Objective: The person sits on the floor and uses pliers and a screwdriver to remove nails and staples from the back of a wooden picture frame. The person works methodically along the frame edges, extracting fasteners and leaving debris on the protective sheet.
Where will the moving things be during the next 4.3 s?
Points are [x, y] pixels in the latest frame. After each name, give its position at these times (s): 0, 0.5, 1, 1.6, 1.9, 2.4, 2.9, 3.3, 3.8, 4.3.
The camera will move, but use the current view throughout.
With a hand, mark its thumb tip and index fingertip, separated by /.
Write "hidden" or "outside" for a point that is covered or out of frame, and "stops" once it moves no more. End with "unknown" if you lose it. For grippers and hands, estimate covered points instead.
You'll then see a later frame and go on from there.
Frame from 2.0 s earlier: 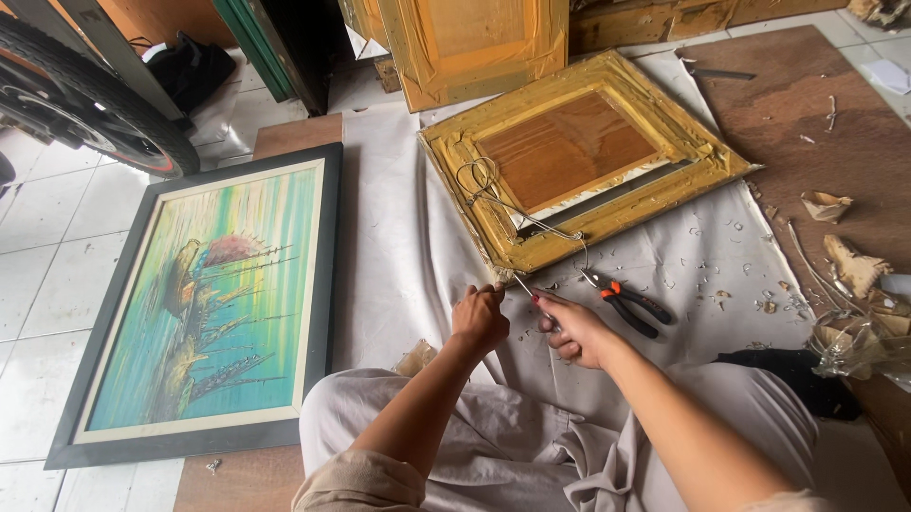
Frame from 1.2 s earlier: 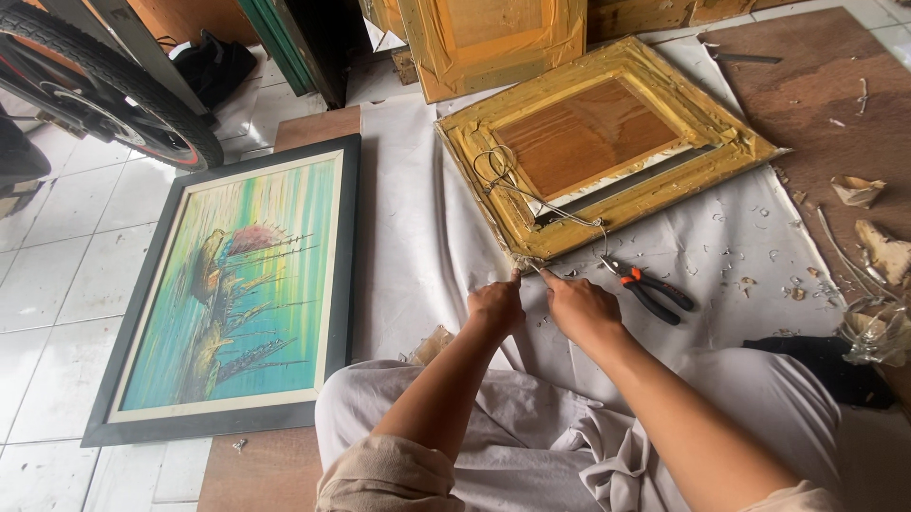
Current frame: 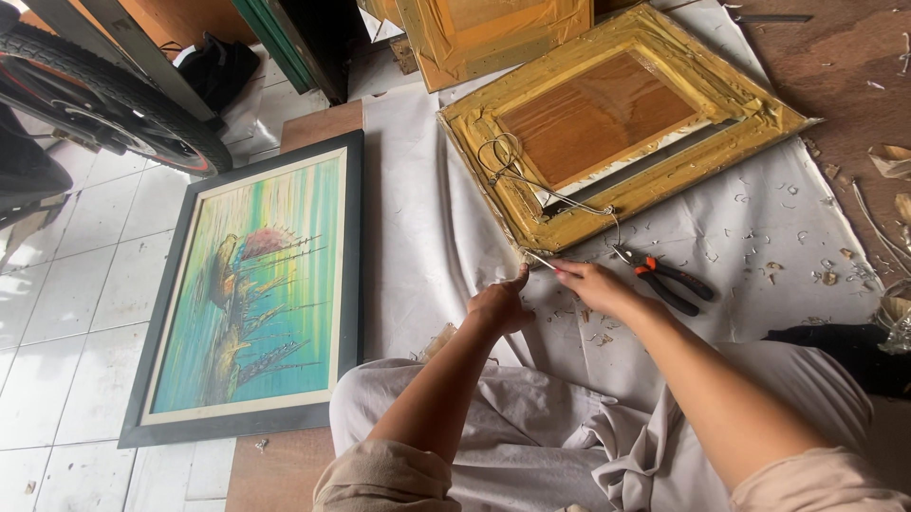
right hand: [562, 277]/[550, 268] [560, 278]/[546, 271] [559, 280]/[540, 275] [558, 288]/[540, 271] [543, 256]/[546, 268] [551, 279]/[539, 266] [546, 274]/[538, 264] [551, 271]/[545, 264] [545, 275]/[539, 267] [545, 246]/[542, 242]

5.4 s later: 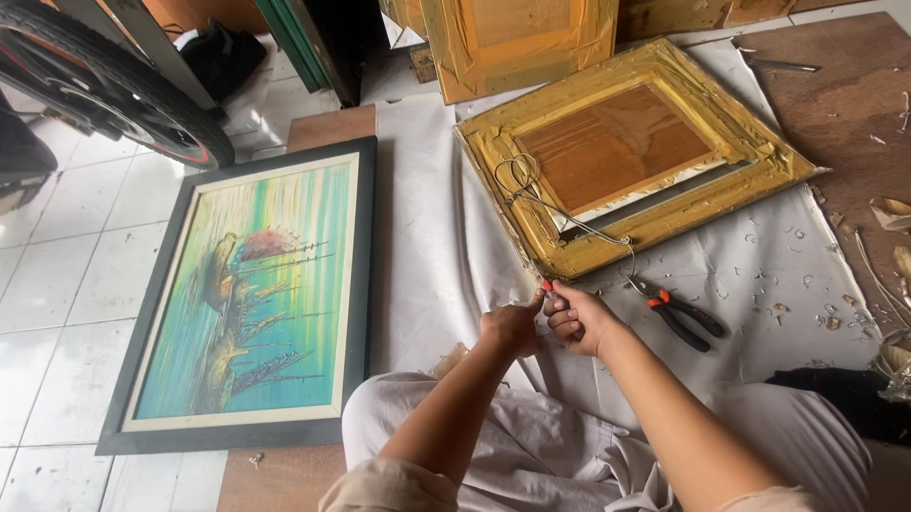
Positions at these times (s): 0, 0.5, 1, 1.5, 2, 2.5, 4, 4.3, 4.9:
red-collared screwdriver: [548, 289] [535, 310] [498, 320] [512, 332] [514, 327] [517, 324] [507, 310] [517, 294] [513, 299]
black and orange pliers: [672, 310] [672, 310] [656, 299] [569, 296] [574, 279] [566, 278] [601, 315] [642, 329] [642, 329]
left hand: [541, 344]/[542, 293] [540, 317]/[544, 320] [505, 310]/[506, 308] [520, 317]/[520, 302] [523, 310]/[524, 296] [529, 311]/[528, 296] [530, 308]/[520, 299] [559, 286]/[545, 291] [537, 290]/[530, 296]
right hand: [552, 284]/[552, 296] [545, 345]/[539, 330] [645, 315]/[648, 321] [577, 318]/[584, 314] [567, 285]/[574, 306] [558, 287]/[577, 303] [608, 331]/[620, 347] [562, 276]/[573, 279] [600, 241]/[594, 249]

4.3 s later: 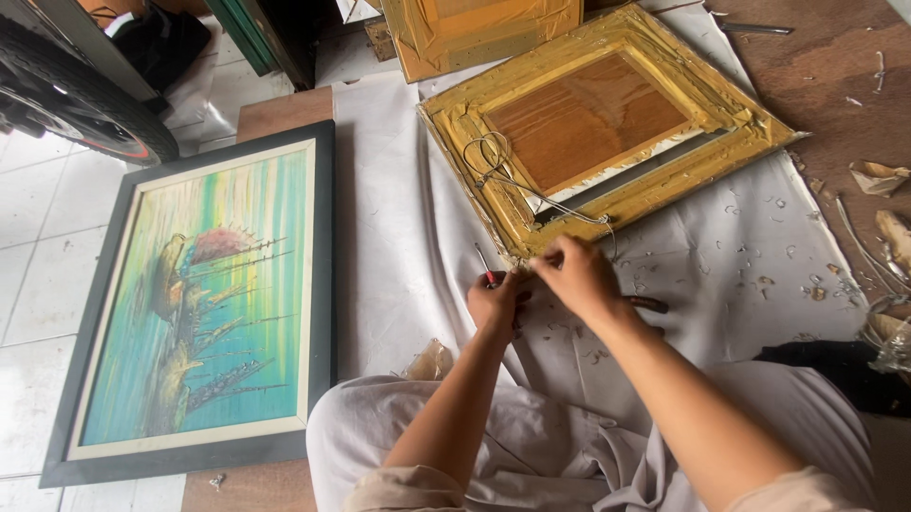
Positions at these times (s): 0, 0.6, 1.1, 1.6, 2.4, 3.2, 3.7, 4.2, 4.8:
red-collared screwdriver: [491, 279] [487, 284] [474, 302] [518, 312] [575, 297] [560, 296] [546, 291] [537, 297] [557, 270]
taped cardboard corner protector: [524, 266] [525, 270] [520, 288] outside hidden hidden hidden hidden hidden
left hand: [534, 267]/[520, 274] [512, 273]/[506, 280] [504, 301]/[503, 305] [519, 305]/[533, 311] [523, 324]/[514, 276] [517, 309]/[504, 249] [516, 312]/[512, 254] [504, 313]/[512, 255] [504, 314]/[510, 256]
right hand: [537, 257]/[549, 259] [575, 216]/[569, 226] [542, 251]/[536, 280] outside/[895, 242] [583, 310]/[568, 284] [571, 322]/[558, 291] [549, 316]/[543, 289] [528, 302]/[529, 285] [547, 265]/[546, 254]

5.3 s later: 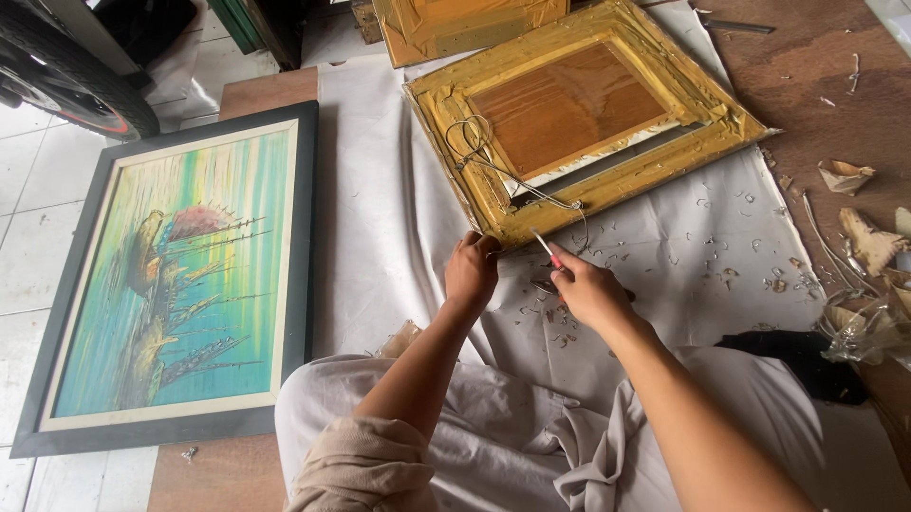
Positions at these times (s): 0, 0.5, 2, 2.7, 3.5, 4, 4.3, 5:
red-collared screwdriver: [557, 263] [498, 237] [462, 270] [474, 279] [477, 306] [515, 340] stops
black and orange pliers: [615, 292] [615, 292] [615, 292] [615, 292] [615, 292] [572, 277] [547, 255] [536, 251]
left hand: [494, 255]/[498, 251] [480, 253]/[479, 257] [487, 253]/[489, 258] stops
right hand: [555, 276]/[550, 248] [539, 284]/[529, 263] [502, 260]/[502, 248] [515, 287]/[511, 271] [515, 308]/[523, 303] [562, 279]/[572, 299] [544, 270]/[553, 259] [529, 256]/[545, 277]

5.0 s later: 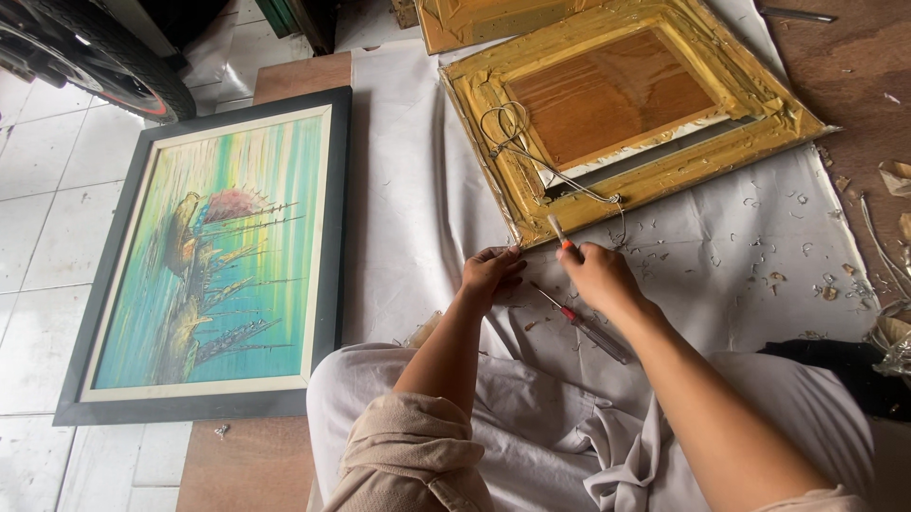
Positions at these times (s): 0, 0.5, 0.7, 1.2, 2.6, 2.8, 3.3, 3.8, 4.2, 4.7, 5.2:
red-collared screwdriver: [581, 323] [581, 323] [581, 323] [581, 323] [588, 319] [588, 275] [524, 270] [501, 274] [499, 241] [535, 266] [485, 250]
black and orange pliers: [568, 247] [558, 279] [559, 276] [549, 264] [590, 273] stops
left hand: [518, 248]/[513, 256] [518, 246]/[513, 253] [517, 247]/[512, 256] [518, 249]/[512, 257] [476, 222]/[488, 241] [521, 243]/[511, 246] [515, 249]/[515, 259] [512, 249]/[515, 254] [508, 252]/[509, 261] [504, 265]/[505, 279] [505, 267]/[504, 279]
right hand: [560, 252]/[575, 274] [541, 262]/[547, 290] [553, 247]/[555, 275] [545, 262]/[562, 286] [544, 324]/[552, 321] [576, 275]/[576, 255] [533, 274]/[532, 268] [524, 279]/[528, 264] [543, 234]/[543, 260] [556, 282]/[552, 265] [515, 262]/[511, 254]

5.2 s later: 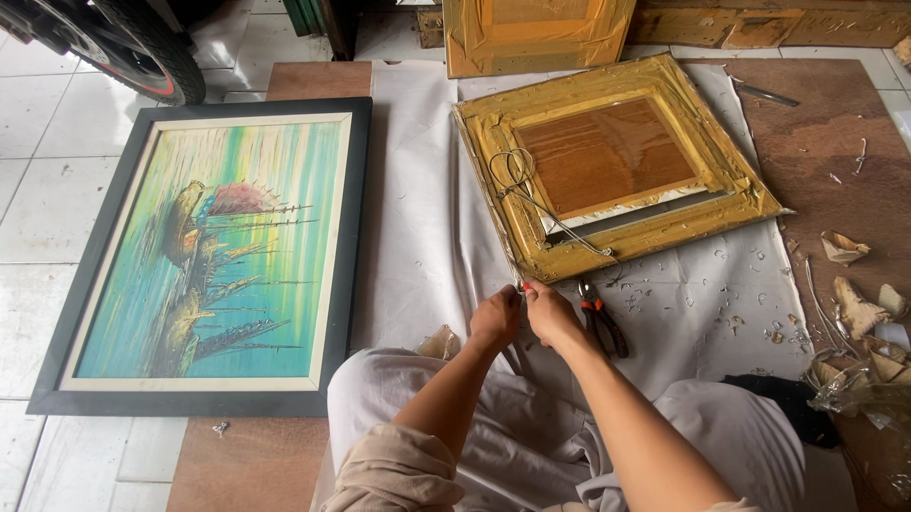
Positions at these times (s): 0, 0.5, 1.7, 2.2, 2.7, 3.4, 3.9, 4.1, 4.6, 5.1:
red-collared screwdriver: [527, 289] [519, 285] [532, 280] [541, 332] [537, 377] stops
black and orange pliers: [596, 316] [596, 316] [596, 316] [596, 316] [594, 305] [543, 293] [559, 277] [547, 273] [551, 268] [548, 259]
left hand: [519, 295]/[515, 305] [516, 294]/[514, 303] [516, 295]/[514, 306] [513, 291]/[513, 304] [527, 334]/[524, 292] [522, 334]/[522, 288] stops
right hand: [532, 293]/[526, 284] [532, 286]/[526, 279] [537, 291]/[525, 275] [532, 338]/[543, 331] [583, 305]/[582, 333] [536, 294]/[548, 324] [552, 290]/[568, 301] [543, 287]/[557, 288] [551, 284]/[563, 278] [551, 275]/[563, 273]

